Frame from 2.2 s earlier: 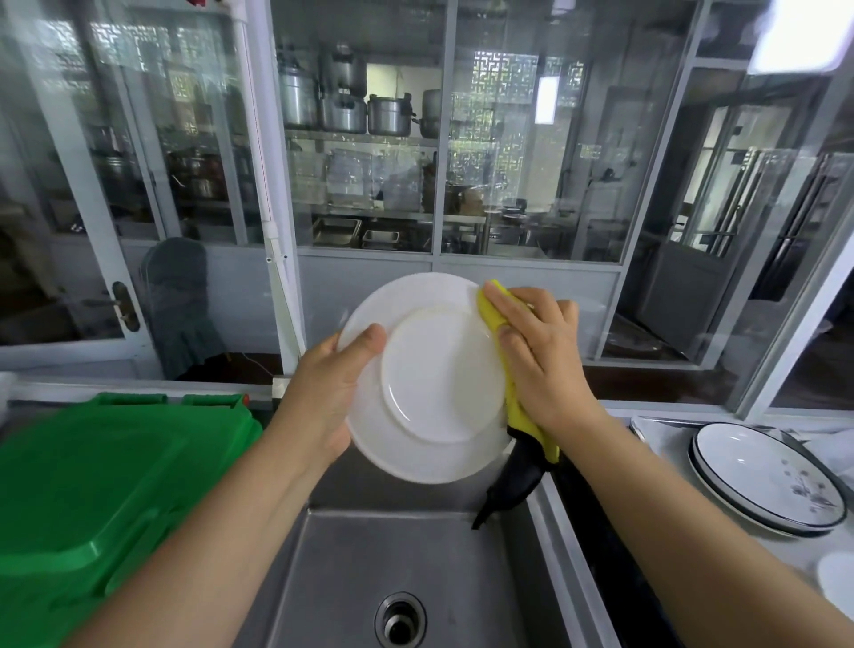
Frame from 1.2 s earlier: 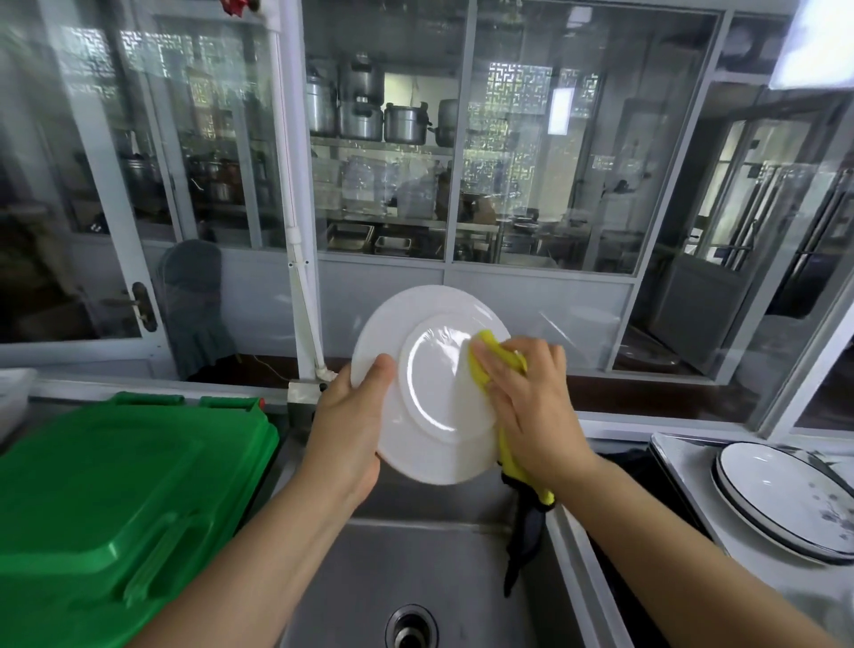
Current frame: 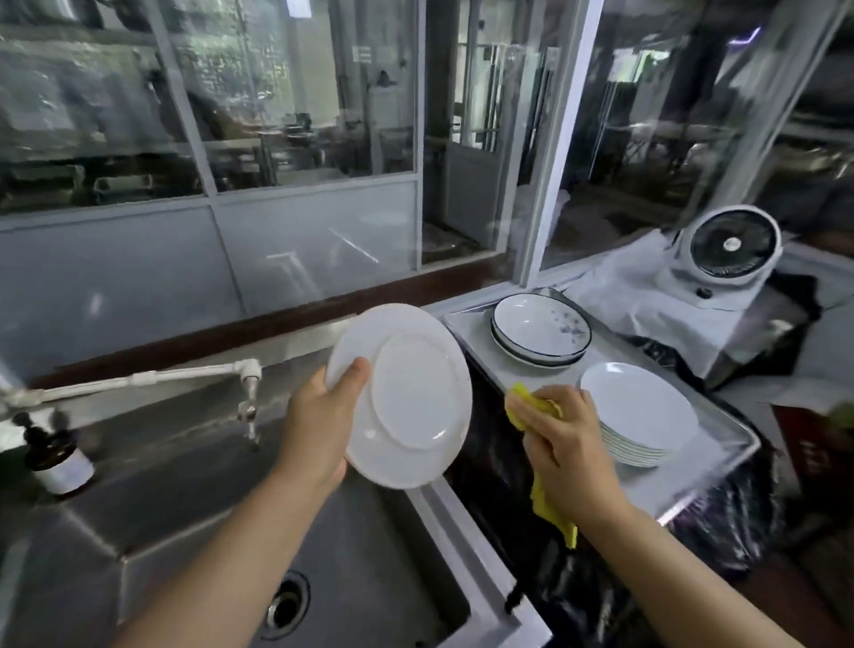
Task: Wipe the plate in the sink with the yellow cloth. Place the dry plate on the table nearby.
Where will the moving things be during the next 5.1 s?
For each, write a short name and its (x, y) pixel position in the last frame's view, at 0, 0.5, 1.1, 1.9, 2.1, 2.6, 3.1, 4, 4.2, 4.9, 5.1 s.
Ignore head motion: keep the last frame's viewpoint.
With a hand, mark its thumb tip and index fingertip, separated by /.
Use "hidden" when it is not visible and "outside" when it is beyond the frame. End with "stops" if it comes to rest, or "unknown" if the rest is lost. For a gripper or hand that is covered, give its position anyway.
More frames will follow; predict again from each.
yellow cloth with black trim: (544, 488) (742, 444) (771, 459) (714, 428) (680, 409) (663, 400) (576, 412) (391, 537) (406, 528) (512, 616) (502, 622)
white plate: (400, 395) (632, 358) (648, 386) (638, 401) stops
left hand: (360, 357)/(367, 355) (650, 356)/(637, 351) (670, 394)/(677, 400) (689, 455)/(668, 426) (652, 440)/(626, 404) (628, 433)/(578, 377) (580, 378)/(567, 376) (418, 532)/(387, 487) (364, 568)/(356, 547) (455, 603)/(448, 582) (432, 593)/(426, 575)
right hand: (533, 429)/(509, 398) (747, 395)/(732, 369) (777, 405)/(768, 378) (702, 375)/(689, 358) (656, 355)/(642, 340) (621, 396)/(603, 365) (570, 420)/(575, 354) (403, 438)/(406, 448) (414, 439)/(419, 454) (528, 539)/(518, 507) (546, 542)/(529, 508)

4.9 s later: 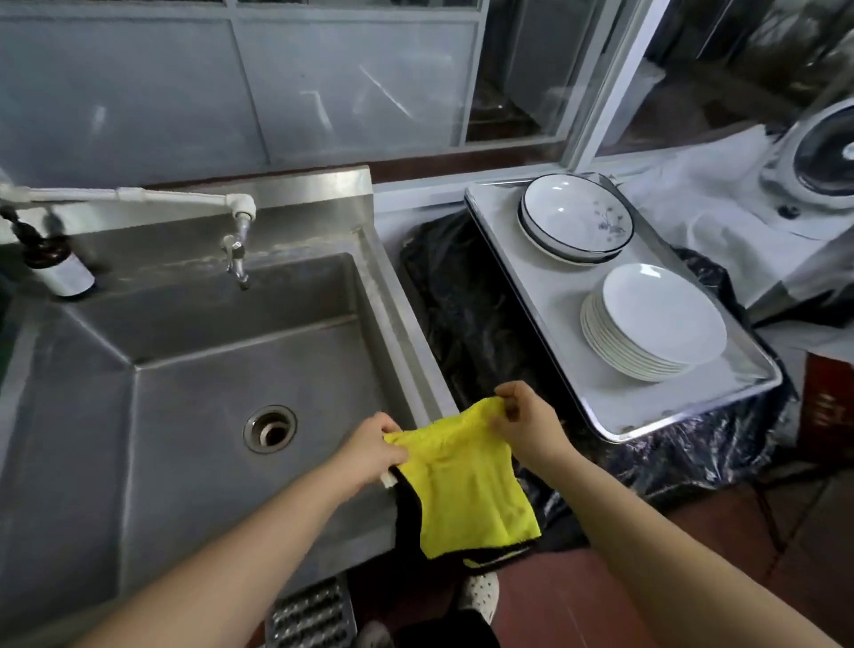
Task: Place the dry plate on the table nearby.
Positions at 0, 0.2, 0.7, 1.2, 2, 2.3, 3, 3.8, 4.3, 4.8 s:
yellow cloth with black trim: (462, 481) (453, 484) (464, 459) (464, 459) (464, 459) (464, 459) hidden hidden hidden hidden
white plate: (663, 314) (663, 314) (663, 314) (663, 314) (666, 315) (673, 310) (818, 355) outside hidden hidden
left hand: (407, 459)/(404, 441) (391, 448)/(389, 432) (574, 354)/(579, 349) (631, 303)/(602, 309) (630, 302)/(598, 306) (636, 300)/(604, 299) (791, 322)/(747, 314) outside unknown
right hand: (493, 420)/(492, 390) (512, 427)/(505, 394) (688, 364)/(675, 348) (714, 317)/(707, 325) (701, 317)/(722, 324) (706, 316)/(731, 321) outside/(850, 373) unknown

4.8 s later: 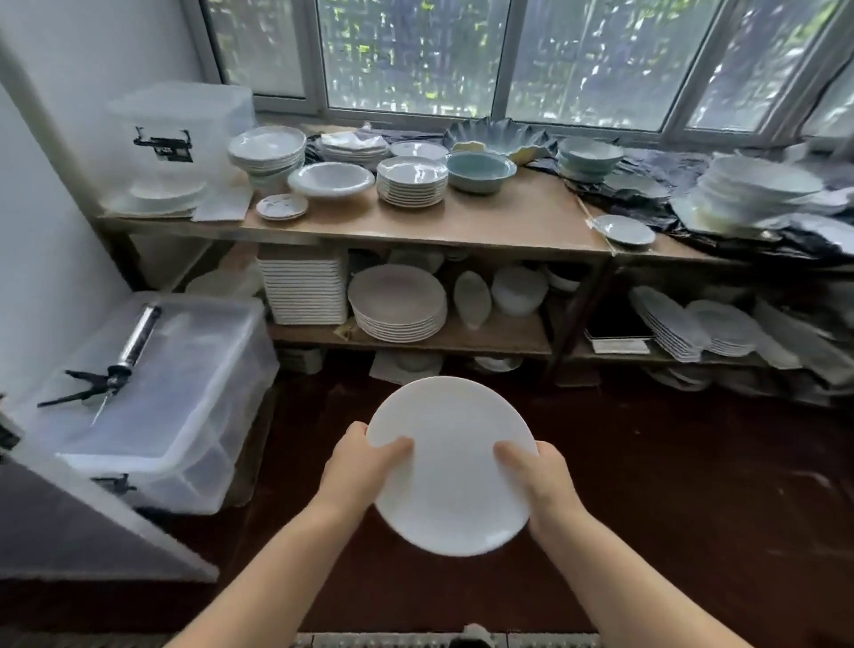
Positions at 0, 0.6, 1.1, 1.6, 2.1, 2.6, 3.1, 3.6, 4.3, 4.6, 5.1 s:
white plate: (451, 465) (517, 270) (499, 212) (491, 209) stops
left hand: (409, 437)/(386, 439) (495, 251)/(481, 262) (483, 196)/(474, 206) (473, 205)/(466, 207) (470, 205)/(462, 208) (462, 197)/(448, 202) (407, 216)/(395, 221) (356, 420)/(345, 442) unknown
right hand: (495, 455)/(490, 454) (542, 263)/(540, 273) (518, 212)/(518, 217) (506, 206)/(509, 208) (501, 203)/(505, 208) (497, 197)/(502, 191) (429, 198)/(422, 200) (345, 361)/(338, 368) outside unknown

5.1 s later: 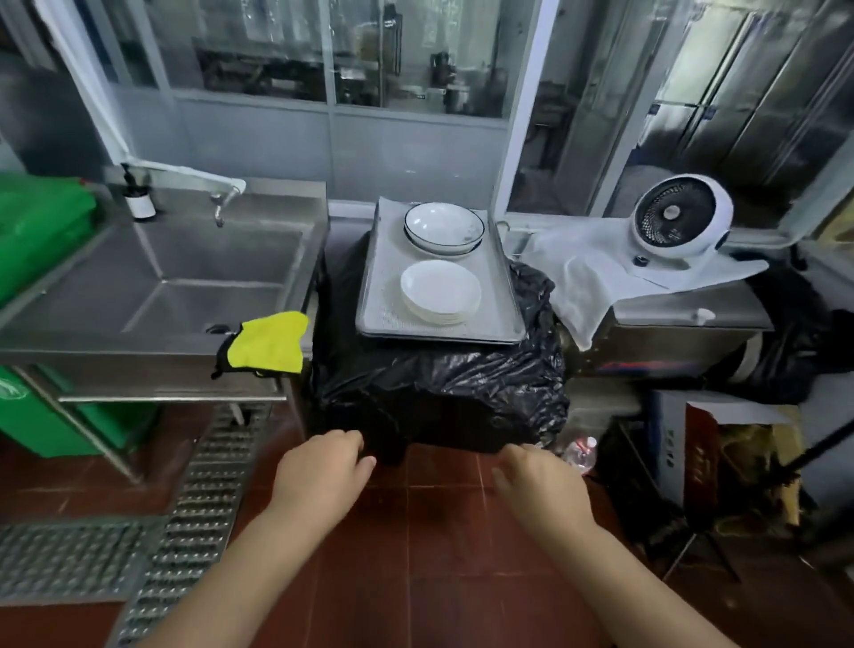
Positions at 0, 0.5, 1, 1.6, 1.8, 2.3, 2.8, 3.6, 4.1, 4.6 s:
stack of white plates: (440, 291) (440, 291) (440, 291) (438, 295) (439, 296) (466, 301) (579, 474) hidden hidden hidden
left hand: (375, 446)/(365, 445) (392, 325)/(384, 328) (412, 277)/(399, 279) (420, 281)/(402, 288) (422, 281)/(407, 287) (449, 277)/(435, 279) (581, 420)/(575, 418) unknown
right hand: (495, 462)/(500, 468) (471, 333)/(471, 338) (475, 284)/(479, 279) (454, 278)/(470, 285) (456, 282)/(471, 288) (489, 292)/(500, 302) (619, 495)/(632, 525) unknown

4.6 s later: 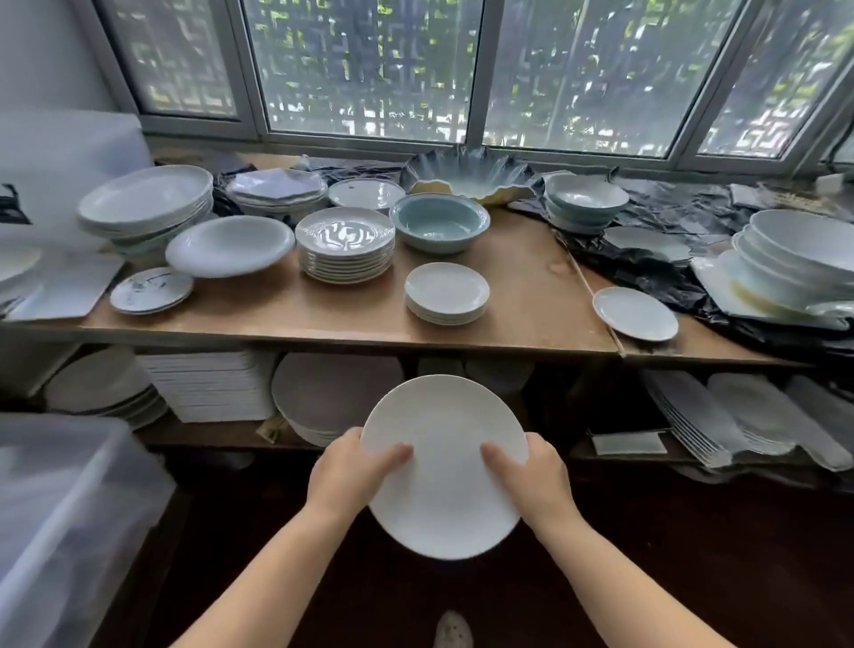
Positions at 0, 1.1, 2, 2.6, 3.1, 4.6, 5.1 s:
stack of white plates: (444, 466) (451, 277) (446, 280) (444, 280) (444, 280) hidden hidden
left hand: (408, 442)/(384, 446) (431, 257)/(418, 266) (426, 258)/(412, 265) (479, 240)/(475, 229) (629, 335)/(632, 332) unknown
right hand: (484, 443)/(500, 447) (474, 265)/(484, 270) (467, 267)/(480, 276) (505, 262)/(513, 263) (635, 363)/(646, 364) unknown

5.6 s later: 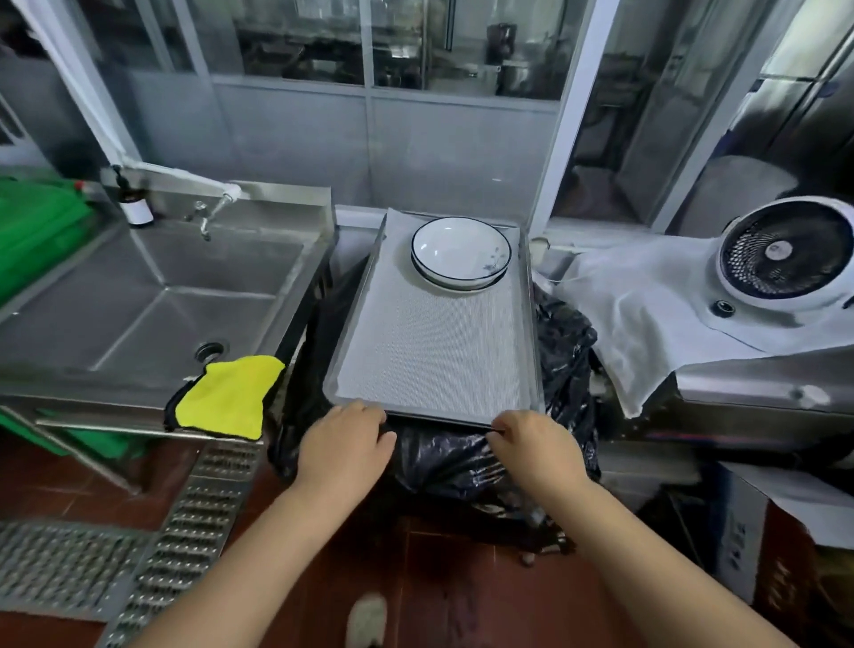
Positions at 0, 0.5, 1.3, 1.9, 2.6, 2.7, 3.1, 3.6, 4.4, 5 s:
stack of black-rimmed floral bowls: (460, 253) (460, 253) (457, 254) (475, 259) (610, 359) (641, 408) outside hidden hidden hidden
left hand: (393, 423)/(385, 411) (422, 277)/(417, 270) (420, 251)/(414, 258) (428, 248)/(426, 258) (549, 319)/(547, 325) (575, 354)/(572, 359) outside unknown
right hand: (493, 429)/(494, 439) (491, 287)/(492, 287) (495, 256)/(496, 261) (522, 273)/(516, 277) (675, 414)/(665, 407) (713, 478)/(701, 473) outside unknown

